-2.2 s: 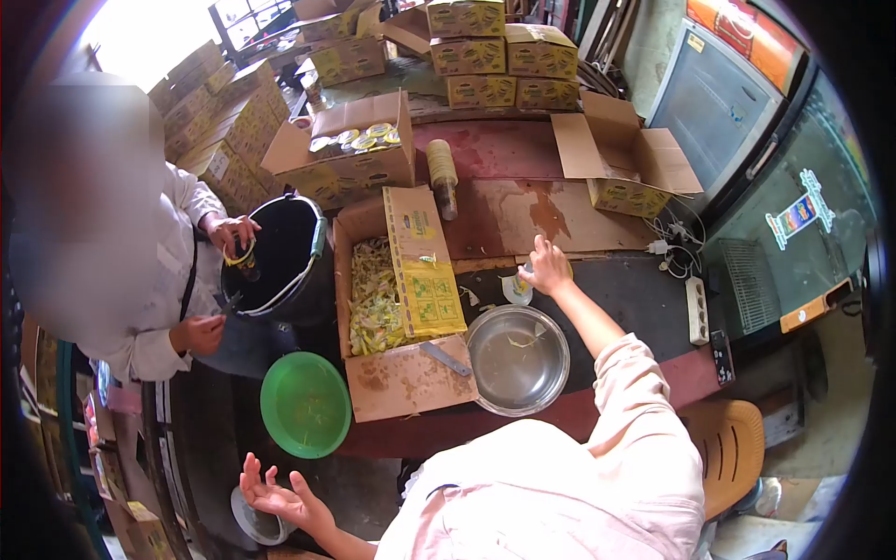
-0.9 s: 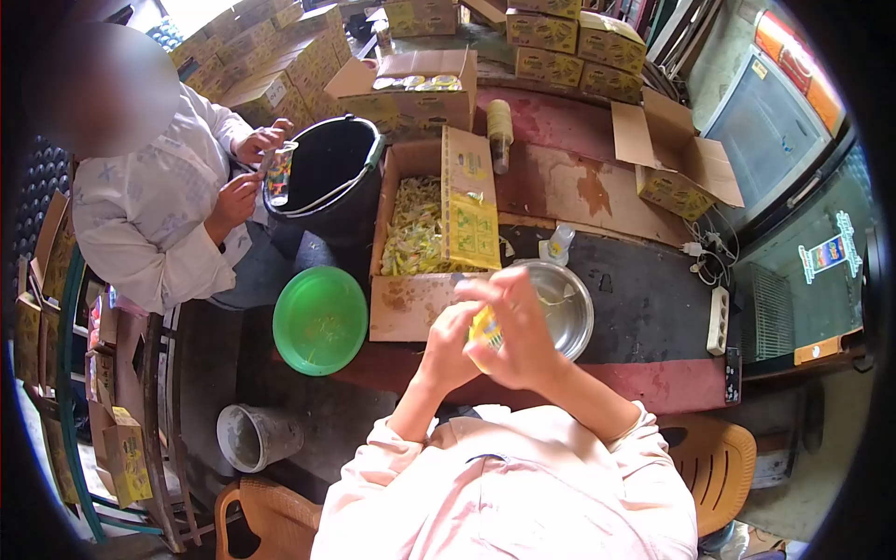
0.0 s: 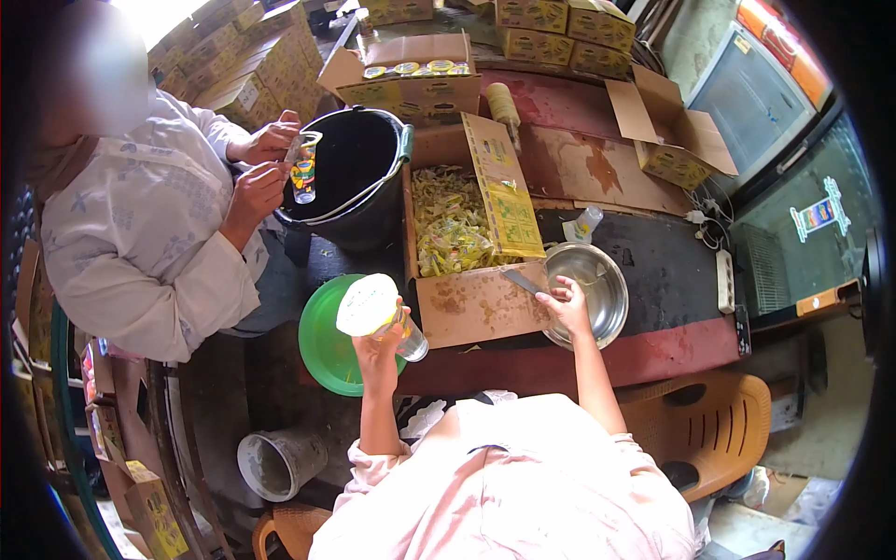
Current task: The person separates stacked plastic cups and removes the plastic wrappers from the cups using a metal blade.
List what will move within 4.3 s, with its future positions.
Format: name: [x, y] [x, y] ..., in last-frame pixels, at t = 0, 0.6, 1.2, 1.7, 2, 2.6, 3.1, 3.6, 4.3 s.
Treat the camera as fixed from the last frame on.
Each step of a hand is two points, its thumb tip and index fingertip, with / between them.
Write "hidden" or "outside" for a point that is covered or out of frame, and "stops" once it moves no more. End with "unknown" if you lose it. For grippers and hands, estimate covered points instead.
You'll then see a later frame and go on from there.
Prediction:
plastic cup with yellow lemon lid: [375, 312] [377, 298] [379, 300] [364, 305] [353, 303] [370, 294] [384, 297] [336, 158] [350, 160]
flat metal blade: [526, 284] [523, 281] [523, 281] [523, 281] [523, 281] [532, 287] [547, 299] [564, 284] [369, 128]
thin yellow plastic wrapper strip: [592, 281] [592, 281] [553, 267] [459, 183] hidden hidden hidden hidden hidden
left hand: [399, 326]/[381, 296] [398, 309]/[380, 281] [398, 311]/[381, 285] [381, 314]/[370, 289] [370, 311]/[358, 287] [387, 305]/[371, 279] [411, 312]/[397, 292] [366, 174]/[327, 147] [372, 173]/[346, 151]
right hand: [537, 295]/[557, 277] [553, 299]/[561, 285] [555, 270]/[558, 269] [461, 196]/[471, 185] [451, 205]/[455, 174] [546, 287]/[553, 280] [566, 309]/[564, 300] [576, 296]/[579, 295] [401, 152]/[405, 138]

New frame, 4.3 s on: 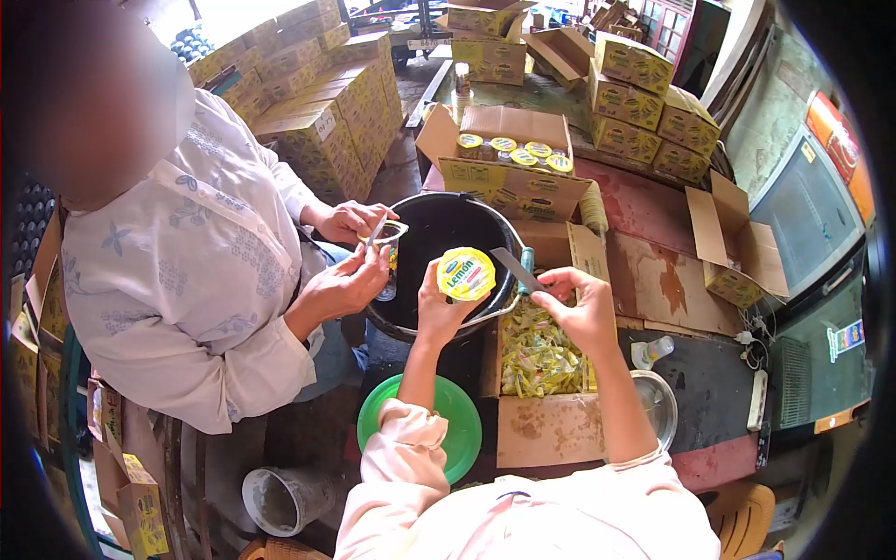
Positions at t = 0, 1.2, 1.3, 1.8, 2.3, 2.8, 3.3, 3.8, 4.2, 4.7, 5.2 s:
flat metal blade: [518, 272] [470, 264] [471, 263] [475, 275] [504, 281] [474, 259] [459, 277] [488, 263] [465, 276] [469, 289] [473, 289]
right hand: [536, 297]/[542, 280] [495, 286]/[483, 270] [494, 284]/[479, 268] [501, 294]/[484, 281] [530, 298]/[512, 280] [490, 275]/[490, 255] [481, 292]/[478, 269] [509, 282]/[507, 259] [492, 295]/[482, 279] [495, 306]/[481, 292] [500, 305]/[485, 291]

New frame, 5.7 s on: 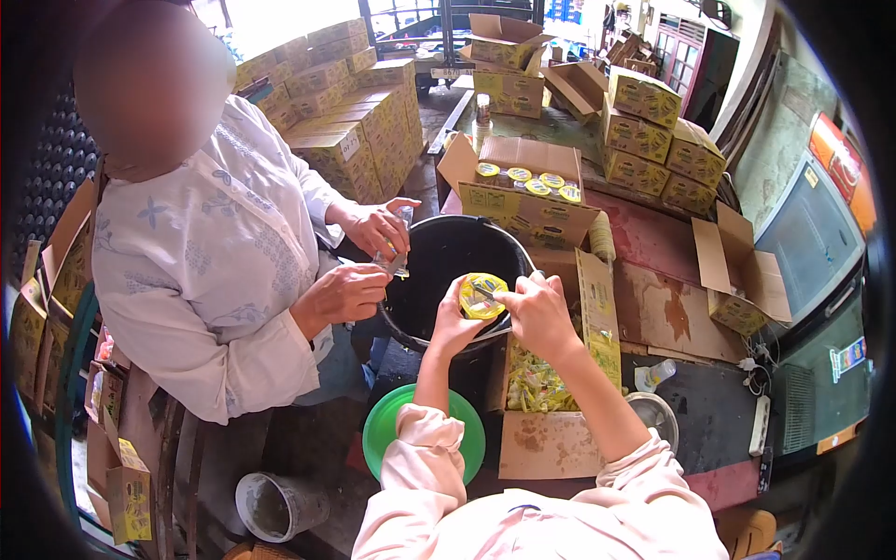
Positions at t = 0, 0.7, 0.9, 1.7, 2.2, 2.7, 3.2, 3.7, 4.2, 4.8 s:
plastic cup with yellow lemon lid: [483, 297] [481, 295] [475, 292] [430, 284] [431, 225] [448, 265] [441, 301] [450, 311] stops
flat metal blade: [487, 291] [494, 300] [532, 302] [603, 375] [620, 395] [647, 416] [653, 419] [653, 438] [650, 453] [642, 431]
left hand: [498, 316]/[480, 277] [496, 312]/[474, 277] [489, 309]/[468, 273] [449, 306]/[460, 279] [461, 243]/[467, 224] [460, 280]/[460, 244] [457, 311]/[442, 288] [462, 326]/[437, 296] [448, 337]/[431, 317] [450, 319]/[435, 308]
right hand: [515, 312]/[500, 299] [525, 313]/[511, 306] [553, 316]/[545, 300] [613, 399]/[617, 384] [630, 419]/[635, 406] [649, 437]/[656, 426] [656, 442]/[663, 431] [654, 462]/[663, 450] [653, 475]/[661, 464] [649, 453]/[656, 442]

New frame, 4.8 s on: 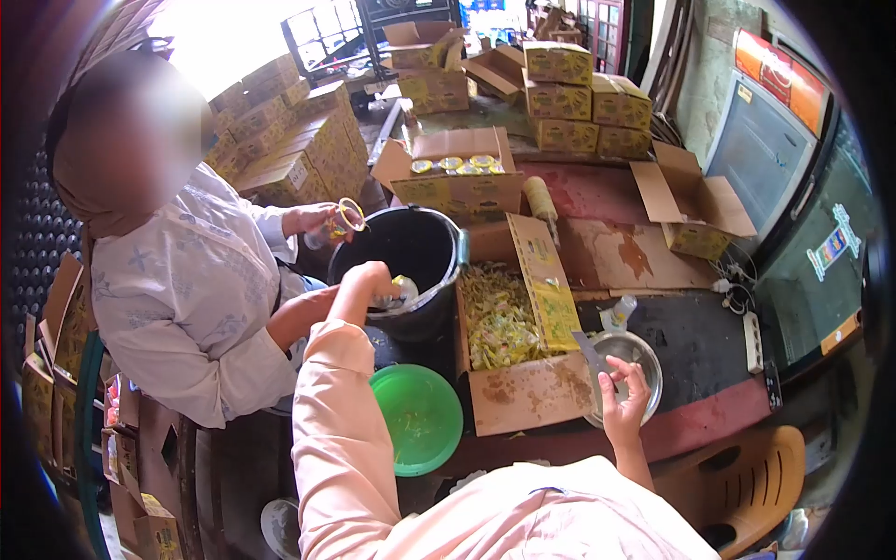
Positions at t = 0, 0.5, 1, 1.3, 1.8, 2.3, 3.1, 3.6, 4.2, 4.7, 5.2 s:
plastic cup with yellow lemon lid: [396, 293] [385, 302] [452, 371] [498, 434] [517, 478] [519, 480] [517, 475] [514, 454] [546, 427] [576, 421] [597, 401]
flat metal blade: [589, 354] [594, 382] [556, 405] [562, 431] [548, 483] [540, 471] [536, 476] [533, 453] [570, 426] [592, 419] [615, 401]
left hand: [396, 298]/[384, 292] [388, 299]/[380, 297] [450, 400]/[434, 353] [484, 465]/[484, 425] [524, 495]/[508, 469] [525, 495]/[507, 471] [528, 492]/[510, 465] [523, 474]/[505, 442] [561, 452]/[542, 407] [590, 430]/[570, 400] [611, 416]/[593, 378]
right hand: [604, 375]/[608, 361] [604, 399]/[610, 385] [571, 417]/[574, 405] [574, 449]/[581, 431] [578, 486]/[570, 492] [568, 473]/[563, 477] [564, 480]/[553, 481] [563, 461]/[552, 458] [599, 439]/[594, 435] [618, 430]/[617, 427] [639, 409]/[639, 405]

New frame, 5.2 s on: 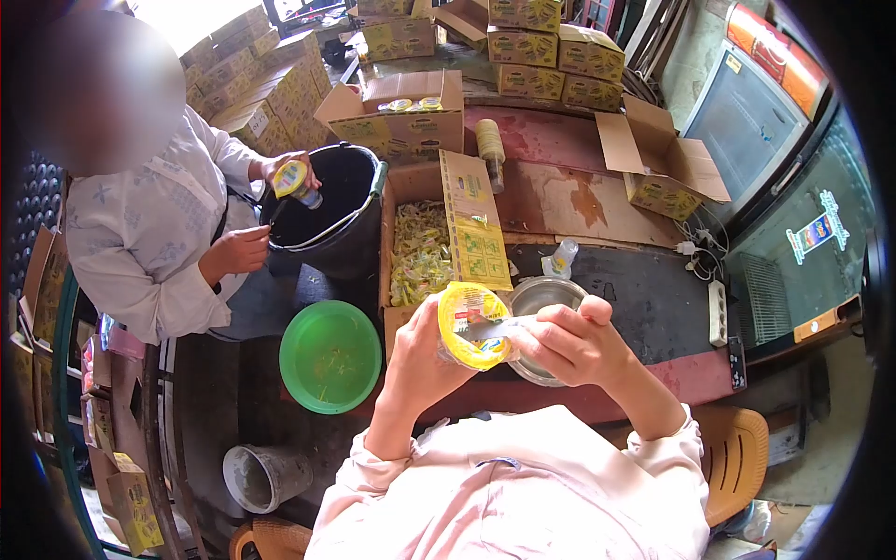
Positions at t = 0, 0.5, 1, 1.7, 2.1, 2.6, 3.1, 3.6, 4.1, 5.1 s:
plastic cup with yellow lemon lid: [473, 326] [471, 313] [448, 318] [445, 323] [450, 328] [455, 322] [455, 321] [451, 302] [451, 301] [455, 308]
flat metal blade: [493, 329] [495, 325] [471, 300] [464, 314] [466, 319] [472, 316] [473, 315] [468, 300] [467, 302] [476, 311]
left hand: [494, 348]/[465, 298] [496, 337]/[462, 281] [467, 356]/[445, 282] [467, 366]/[462, 304] [457, 376]/[466, 309] [471, 363]/[466, 298] [469, 361]/[450, 281] [477, 323]/[454, 275] [483, 322]/[462, 278] [479, 337]/[468, 290]
right hand: [527, 343]/[524, 338] [528, 340]/[526, 334] [507, 317]/[499, 311] [503, 321]/[498, 314] [511, 329]/[505, 320] [504, 324]/[502, 316] [506, 323]/[504, 318] [504, 313]/[499, 305] [507, 315]/[503, 307] [508, 323]/[503, 316]

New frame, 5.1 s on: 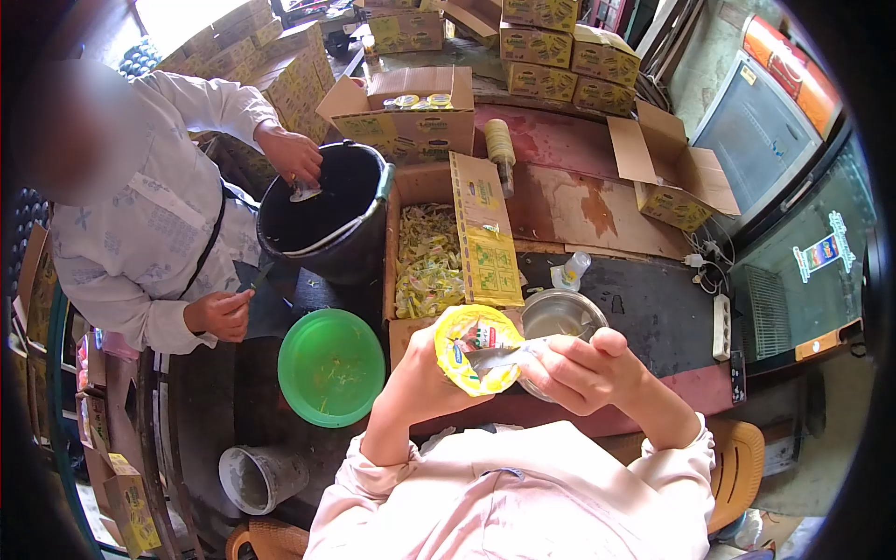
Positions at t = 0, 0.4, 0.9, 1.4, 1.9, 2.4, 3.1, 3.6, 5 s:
plastic cup with yellow lemon lid: [479, 350] [475, 356] [474, 364] [475, 369] [479, 372] [484, 369] [488, 377] stops
flat metal blade: [503, 356] [500, 359] [499, 366] [502, 370] [504, 371] [510, 369] [511, 371] [518, 369] [508, 364]
left hand: [504, 381]/[494, 331] [496, 388]/[486, 334] [498, 395]/[490, 343] [493, 411]/[494, 352] [488, 422]/[498, 351] [491, 416]/[499, 351] [495, 424]/[510, 361] [494, 428]/[512, 370] [517, 396]/[507, 350]

